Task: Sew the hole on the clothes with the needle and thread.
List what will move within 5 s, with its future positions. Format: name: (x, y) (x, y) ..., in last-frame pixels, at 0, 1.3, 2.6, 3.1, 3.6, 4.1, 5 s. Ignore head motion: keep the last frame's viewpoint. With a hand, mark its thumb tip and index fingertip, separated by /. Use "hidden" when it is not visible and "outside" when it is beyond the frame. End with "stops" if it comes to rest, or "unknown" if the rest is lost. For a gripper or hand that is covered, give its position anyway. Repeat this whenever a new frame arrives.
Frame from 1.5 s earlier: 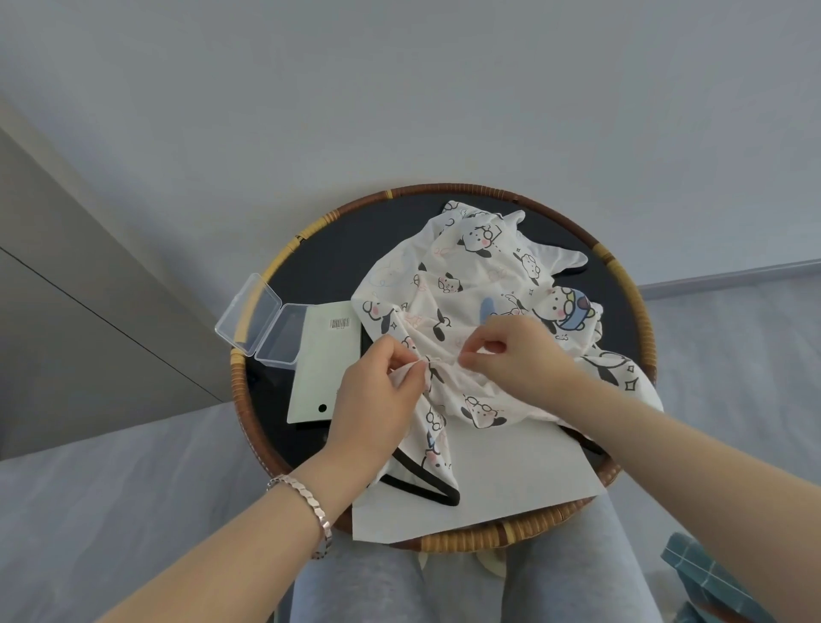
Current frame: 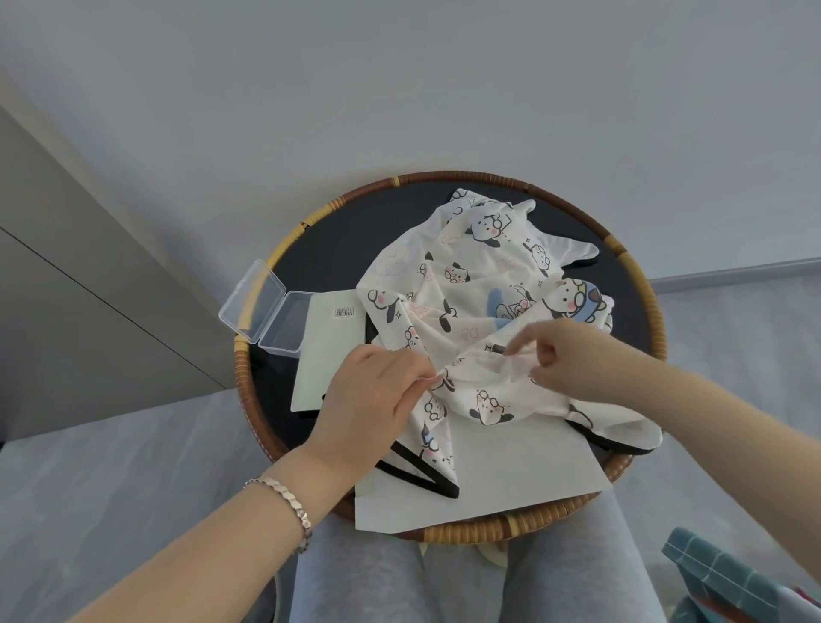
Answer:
white cartoon-print garment: (485, 315) (473, 312) (466, 306) (476, 323) stops
left hand: (439, 367)/(430, 373) (366, 373)/(364, 335) (351, 321)/(356, 321) (398, 383)/(399, 358) (457, 411)/(450, 405) (452, 412)/(437, 411) (397, 432)/(393, 426)
right hand: (529, 364)/(498, 357) (425, 366)/(436, 366) (462, 315)/(469, 320) (447, 401)/(452, 401) (466, 414)/(475, 407) (466, 403)/(469, 401) (442, 393)/(447, 396)

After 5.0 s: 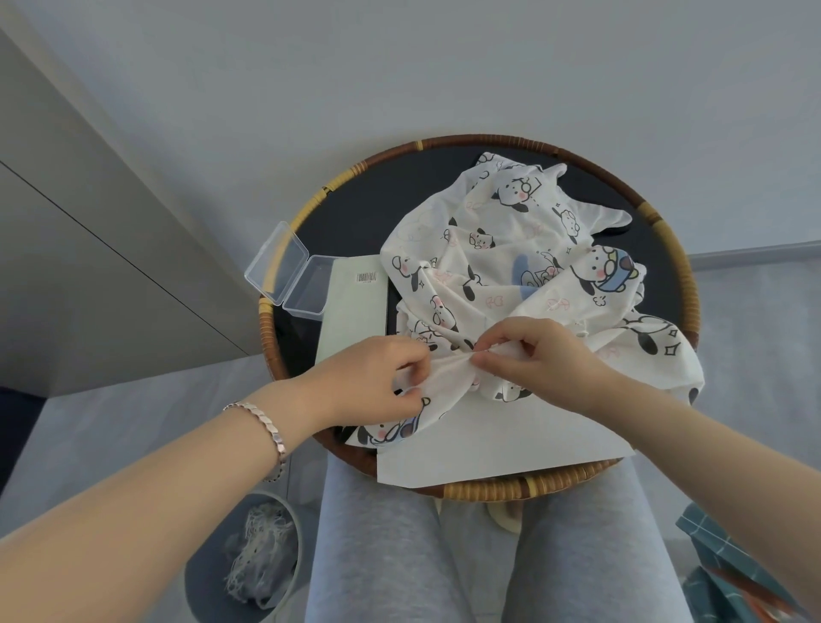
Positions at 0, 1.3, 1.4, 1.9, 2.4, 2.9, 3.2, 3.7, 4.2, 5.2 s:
sewing needle with white thread: hidden hidden hidden hidden (503, 315) (493, 321) (470, 347) (464, 357) (460, 349) (484, 251)
left hand: (420, 392)/(417, 386) (431, 345)/(428, 311) (458, 356)/(462, 323) (471, 352)/(466, 359) (462, 342)/(468, 343) (450, 342)/(452, 340) (447, 334)/(450, 332) (450, 332)/(452, 336) (460, 342)/(466, 344) (464, 335)/(471, 342)
right hand: (466, 355)/(471, 357) (463, 349)/(459, 347) (463, 350)/(459, 348) (461, 348)/(465, 358) (516, 292)/(495, 306) (501, 317)/(474, 320) (472, 346)/(470, 362) (466, 362)/(466, 378) (462, 347)/(456, 365) (481, 250)/(475, 251)

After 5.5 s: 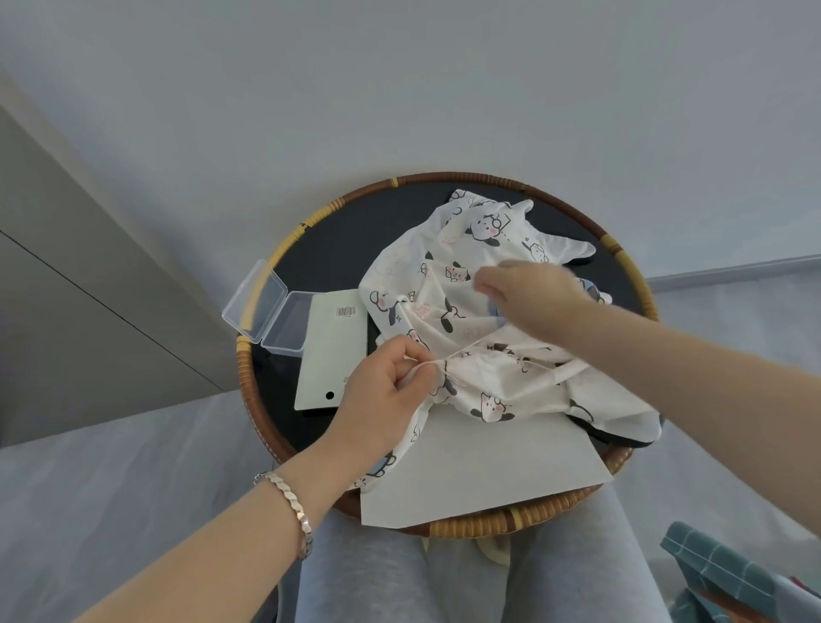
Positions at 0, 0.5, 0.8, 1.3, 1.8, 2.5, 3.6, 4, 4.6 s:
white cartoon-print garment: (482, 321) (476, 309) (477, 311) (479, 322) (478, 315) (478, 314) (479, 319) (475, 316) (472, 302)
sewing needle with white thread: (476, 283) (447, 366) (455, 366) (519, 290) (453, 371) (473, 329) (538, 296) (490, 291) (444, 345)
left hand: (437, 362)/(439, 371) (442, 366)/(447, 373) (448, 370)/(451, 376) (443, 372)/(446, 376) (445, 377)/(449, 378) (442, 359)/(444, 364) (426, 366)/(432, 365) (419, 365)/(429, 365) (413, 372)/(416, 373)
right hand: (494, 282)/(480, 284) (437, 367)/(444, 373) (443, 368)/(484, 379) (520, 281)/(542, 292) (448, 375)/(473, 387) (453, 352)/(448, 357) (555, 306)/(552, 314) (492, 288)/(482, 294) (447, 343)/(434, 352)

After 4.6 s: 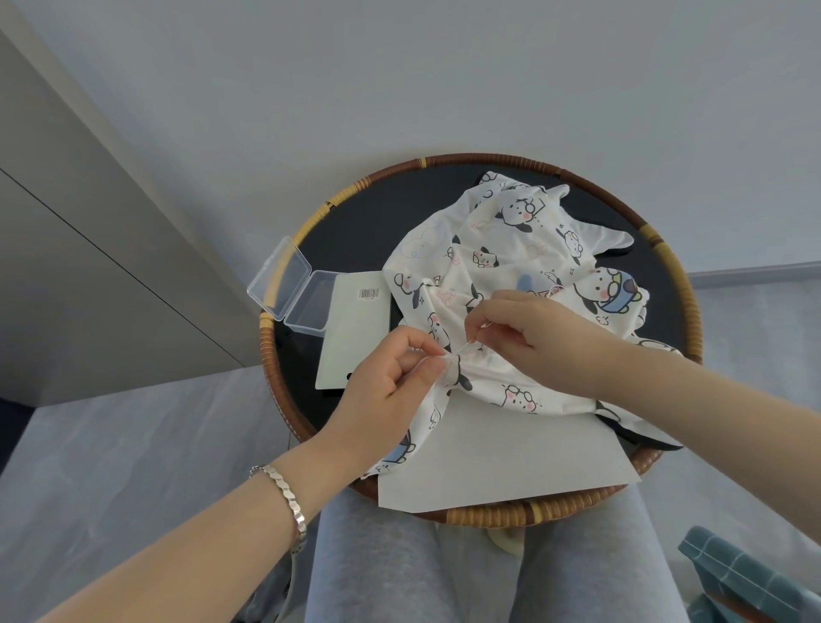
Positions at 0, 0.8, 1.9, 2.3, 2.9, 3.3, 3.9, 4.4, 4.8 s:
white cartoon-print garment: (505, 288) (509, 303) (511, 307) (511, 289) (513, 304) (512, 293) stops
sewing needle with white thread: (472, 331) (452, 352) (592, 263) (464, 336) (579, 307) (461, 335) (491, 315) (486, 349) (471, 334)
left hand: (439, 358)/(443, 359) (448, 352)/(448, 356) (439, 321)/(433, 326) (449, 318)/(444, 326) (452, 325)/(443, 333) (448, 322)/(440, 331) (443, 325)/(433, 331) (455, 327)/(443, 332) (466, 335)/(459, 340)
right hand: (475, 329)/(461, 338) (452, 351)/(449, 361) (614, 278)/(601, 274) (457, 333)/(468, 345) (602, 303)/(596, 306) (458, 333)/(467, 346) (498, 307)/(487, 307) (498, 340)/(500, 351) (470, 333)/(453, 336)

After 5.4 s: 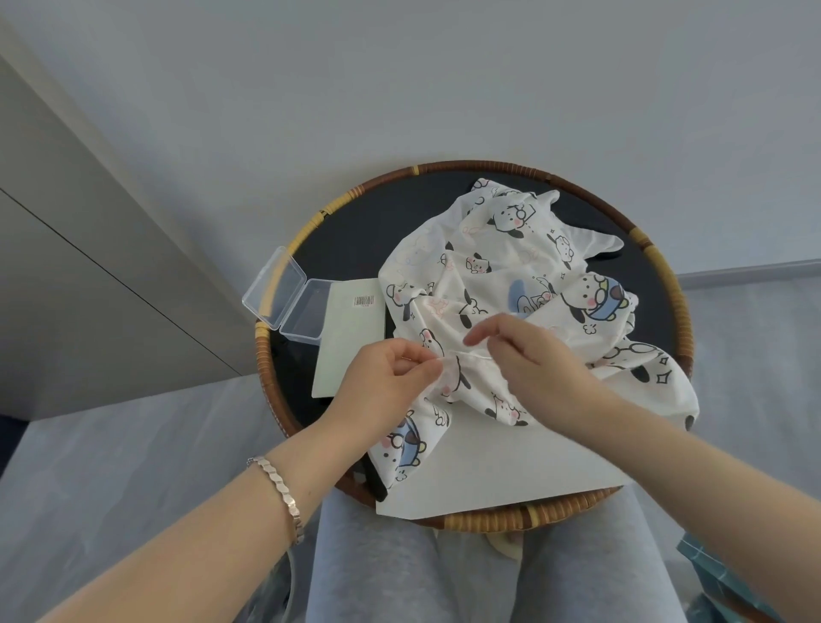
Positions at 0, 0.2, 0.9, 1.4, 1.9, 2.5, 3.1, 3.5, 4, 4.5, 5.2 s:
sewing needle with white thread: (477, 339) (451, 378) (449, 389) (444, 379) (456, 378) (461, 341) (576, 275) (468, 355) (553, 290) (470, 357) (556, 285)
left hand: (443, 353)/(444, 357) (437, 355)/(435, 361) (438, 355)/(434, 359) (444, 362)/(444, 369) (450, 365)/(455, 362) (467, 369)/(474, 372) (458, 359)/(453, 367) (455, 355)/(454, 361) (457, 362)/(452, 369) (453, 359)/(449, 367) (457, 363)/(455, 370)
right hand: (494, 333)/(464, 343) (465, 377)/(446, 385) (453, 381)/(449, 405) (445, 376)/(438, 392) (455, 394)/(443, 381) (455, 356)/(451, 357) (596, 282)/(577, 274) (467, 354)/(468, 367) (577, 282)/(582, 299) (469, 359)/(460, 369) (580, 280)/(579, 296)

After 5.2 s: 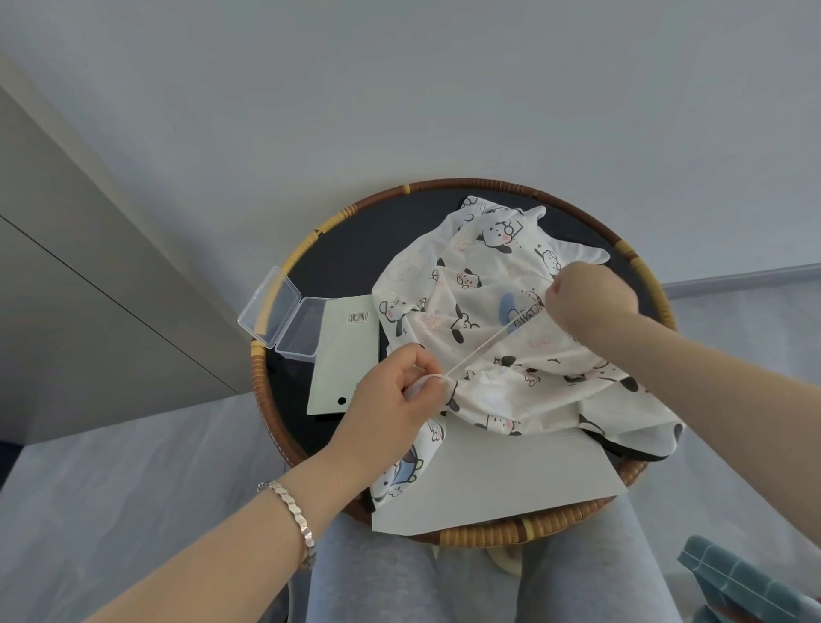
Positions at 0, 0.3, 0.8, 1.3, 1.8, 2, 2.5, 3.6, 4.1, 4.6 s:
sewing needle with white thread: (544, 299) (454, 364) (467, 344) (469, 362) (472, 368) (457, 359) (452, 361) (444, 381) (454, 362) (452, 343)
left hand: (448, 378)/(445, 385) (450, 373)/(445, 382) (450, 376)/(447, 384) (442, 379)/(447, 381) (427, 389)/(431, 388) (425, 392)/(428, 390) (426, 389)/(430, 389) (439, 381)/(448, 379) (455, 372)/(450, 366) (461, 343)/(451, 347)
right hand: (567, 293)/(566, 309) (447, 363)/(442, 369) (459, 344)/(470, 357) (441, 400)/(441, 375) (449, 378)/(454, 372) (453, 358)/(456, 367) (447, 357)/(448, 367) (445, 376)/(449, 392) (453, 359)/(436, 360) (457, 344)/(447, 341)

